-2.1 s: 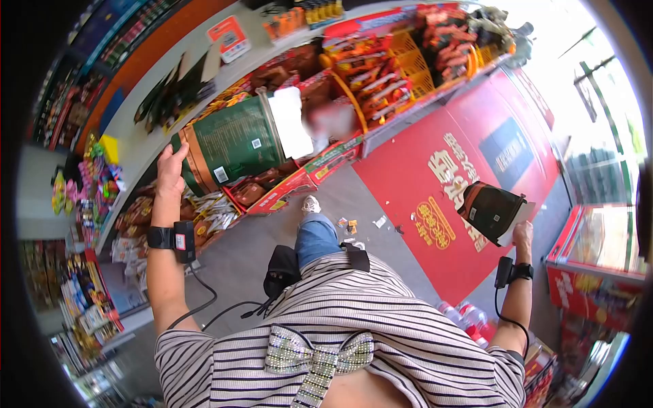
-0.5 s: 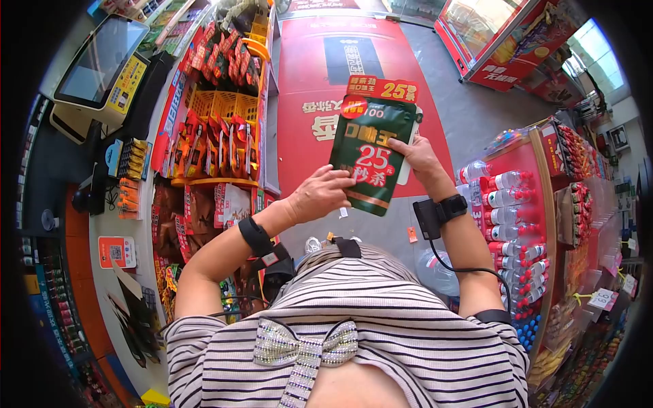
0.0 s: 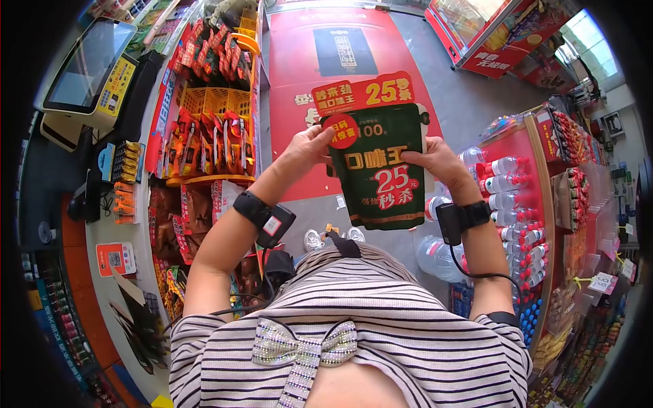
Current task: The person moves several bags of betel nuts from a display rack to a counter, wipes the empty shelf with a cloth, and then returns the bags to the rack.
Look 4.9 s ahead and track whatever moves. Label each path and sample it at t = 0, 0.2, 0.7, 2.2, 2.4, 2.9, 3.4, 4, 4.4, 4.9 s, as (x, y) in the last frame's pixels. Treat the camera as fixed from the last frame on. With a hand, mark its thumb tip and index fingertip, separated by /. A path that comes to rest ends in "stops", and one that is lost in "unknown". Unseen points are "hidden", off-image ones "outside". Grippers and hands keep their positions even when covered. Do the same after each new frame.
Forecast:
green betel nut bag with red header card: (373, 155) (374, 163) (378, 159) (325, 147) (314, 146) (267, 131) (304, 79) (292, 68) (246, 65) (227, 78)
green betel nut bag with red header card: (377, 161) (378, 169) (382, 165) (325, 152) (314, 151) (264, 136) (302, 77) (291, 65) (245, 61) (227, 75)
left hand: (332, 130)/(339, 130) (349, 136)/(353, 131) (351, 123)/(356, 122) (305, 117)/(323, 116) (307, 127)/(310, 124) (228, 117)/(233, 112) (296, 67)/(296, 65) (282, 70)/(282, 67) (236, 68)/(234, 64) (224, 90)/(219, 85)
right hand: (404, 155)/(399, 151) (405, 163)/(400, 157) (409, 156)/(405, 152) (352, 92)/(342, 92) (328, 86)/(318, 89) (342, 91)/(342, 95) (331, 59)/(330, 59) (310, 64)/(308, 66) (261, 55)/(259, 57) (245, 69)/(240, 69)

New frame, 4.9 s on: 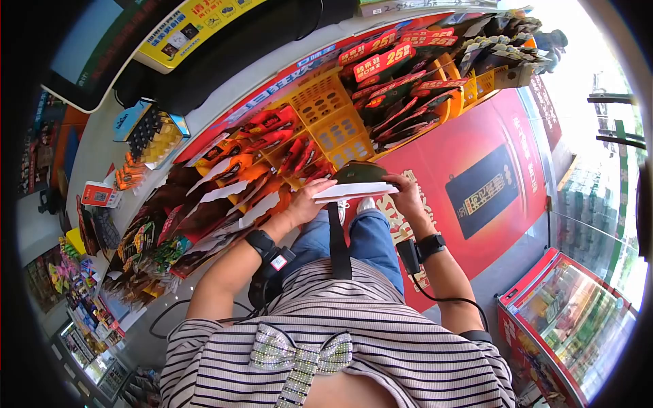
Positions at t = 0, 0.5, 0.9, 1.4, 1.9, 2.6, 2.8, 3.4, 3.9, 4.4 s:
green betel nut bag with red header card: (357, 177) (352, 156) (355, 152) (356, 152) (353, 151) (348, 154) hidden hidden hidden hidden
green betel nut bag with red header card: (357, 184) (352, 162) (354, 158) stops
left hand: (329, 198)/(335, 181) (331, 180)/(332, 164) (333, 176)/(333, 163) (330, 171)/(327, 163) (338, 176)/(336, 163) (54, 271)/(128, 174) unknown
right hand: (384, 189)/(383, 179) (376, 161)/(373, 151) (370, 163)/(376, 143) (369, 179)/(387, 161) (363, 145)/(349, 151) (366, 186)/(364, 188) (335, 188)/(338, 191) (200, 279)/(205, 276) (103, 256)/(110, 247) (87, 244)/(95, 237)

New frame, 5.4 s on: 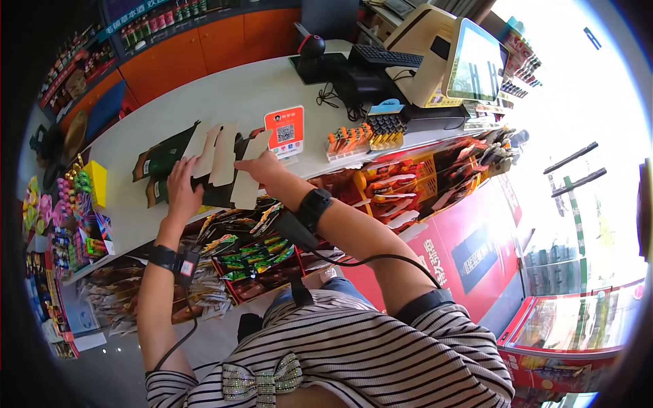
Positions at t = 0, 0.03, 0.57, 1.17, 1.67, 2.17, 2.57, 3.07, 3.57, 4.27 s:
green betel nut bag with red header card: (233, 178) (232, 179) (231, 186) (186, 167) (331, 237) (476, 273) (490, 295) (506, 255) (495, 188) (467, 167)
green betel nut bag with red header card: (207, 171) (207, 172) (203, 173) (152, 146) (298, 202) (465, 255) (489, 280) (498, 246) (488, 188) (462, 166)
left hand: (197, 186)/(195, 159) (197, 188)/(196, 160) (200, 181)/(200, 170) (118, 136)/(118, 134) (286, 179)/(300, 172) (453, 265)/(464, 255) (484, 279)/(490, 272) (496, 253)/(505, 250) (486, 182)/(485, 180) (463, 170)/(465, 166)
right hand: (235, 164)/(242, 162) (235, 166)/(242, 163) (236, 169)/(241, 162) (203, 107)/(198, 103) (335, 154)/(320, 146) (480, 268)/(477, 259) (495, 292)/(492, 284) (505, 256)/(502, 249) (496, 202)/(496, 192) (464, 172)/(464, 169)

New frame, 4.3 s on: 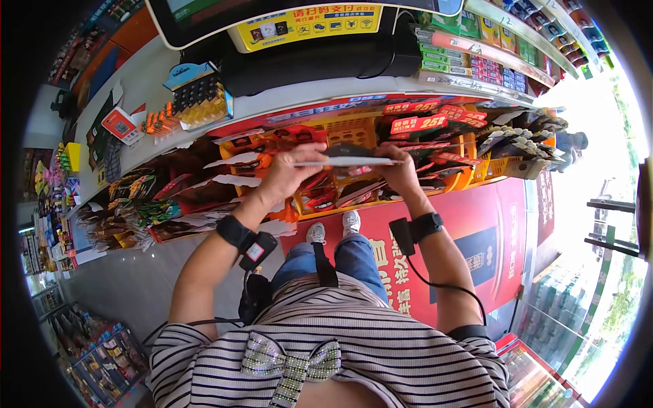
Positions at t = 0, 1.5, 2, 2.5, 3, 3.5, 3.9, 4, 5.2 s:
green betel nut bag with red header card: (349, 159) (355, 161) (362, 158) (363, 164) (357, 162) hidden hidden hidden hidden
green betel nut bag with red header card: (349, 154) (354, 157) (361, 154) (363, 161) (356, 158) hidden hidden hidden hidden
left hand: (320, 168)/(326, 159) (331, 162)/(331, 159) (337, 160)/(337, 156) (343, 167)/(343, 163) (312, 180)/(310, 178) (202, 308)/(208, 317) (193, 344)/(201, 348) (193, 344)/(201, 347) (84, 148)/(83, 152)
right hand: (372, 164)/(376, 157) (376, 164)/(377, 163) (374, 159)/(345, 171) (374, 162)/(351, 162) (342, 207)/(339, 211) (244, 243)/(247, 245) (144, 264)/(149, 263) (141, 263)/(146, 262) (144, 222)/(144, 227)

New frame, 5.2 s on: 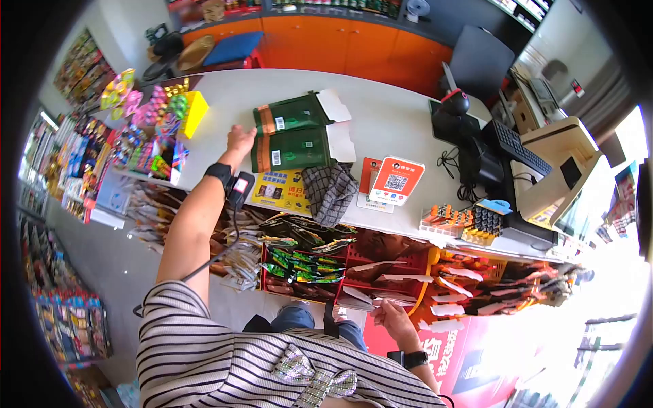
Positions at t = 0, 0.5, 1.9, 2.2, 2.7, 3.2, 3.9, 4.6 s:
green betel nut bag with red header card: (298, 112) (297, 112) (241, 122) (267, 199) (413, 349) outside (486, 373) (519, 361)
green betel nut bag with red header card: (300, 148) (300, 148) (286, 143) (302, 146) (466, 344) outside (504, 384) (525, 359)
left hand: (254, 129)/(240, 129) (259, 112)/(260, 118) (193, 139)/(203, 138) (212, 195)/(226, 188) (375, 335)/(391, 334) (432, 397)/(433, 400) (492, 352)/(489, 357) (502, 346)/(499, 350)
right hand: (386, 301)/(374, 304) (279, 225)/(276, 231) (269, 162)/(273, 156) (264, 219)/(266, 200) (385, 383)/(398, 374) outside (532, 388)/(550, 379) (550, 352)/(547, 352)

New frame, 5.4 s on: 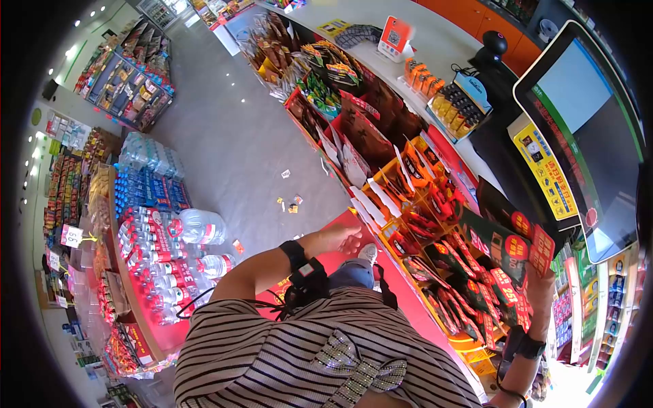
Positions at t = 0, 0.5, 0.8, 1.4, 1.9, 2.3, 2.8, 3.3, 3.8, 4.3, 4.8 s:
green betel nut bag with red header card: (497, 243) (498, 248) (499, 248) (481, 250) (478, 252) (481, 234) (485, 239) (486, 244) (486, 239) (494, 251) (491, 245)
green betel nut bag with red header card: (507, 216) (501, 219) (506, 219) (484, 248) (481, 250) (484, 234) (487, 238) (489, 242) (488, 238) (497, 249) (494, 242)
left hand: (360, 226)/(361, 238) (367, 233)/(366, 238) (393, 241)/(390, 244) (478, 206)/(482, 223) (476, 235)/(476, 240) (475, 212)/(474, 226) (472, 214)/(470, 228) (470, 225)/(470, 218) (473, 236)/(469, 232) (485, 237)/(493, 233) (474, 230)/(484, 230)
right hand: (528, 265)/(531, 266) (530, 257)/(533, 253) (533, 260)/(537, 255) (494, 285)/(494, 267) (489, 279)/(488, 267) (501, 249)/(497, 237) (501, 253)/(501, 240) (501, 263)/(513, 247) (499, 260)/(520, 244) (500, 269)/(503, 267) (501, 255)/(504, 255)

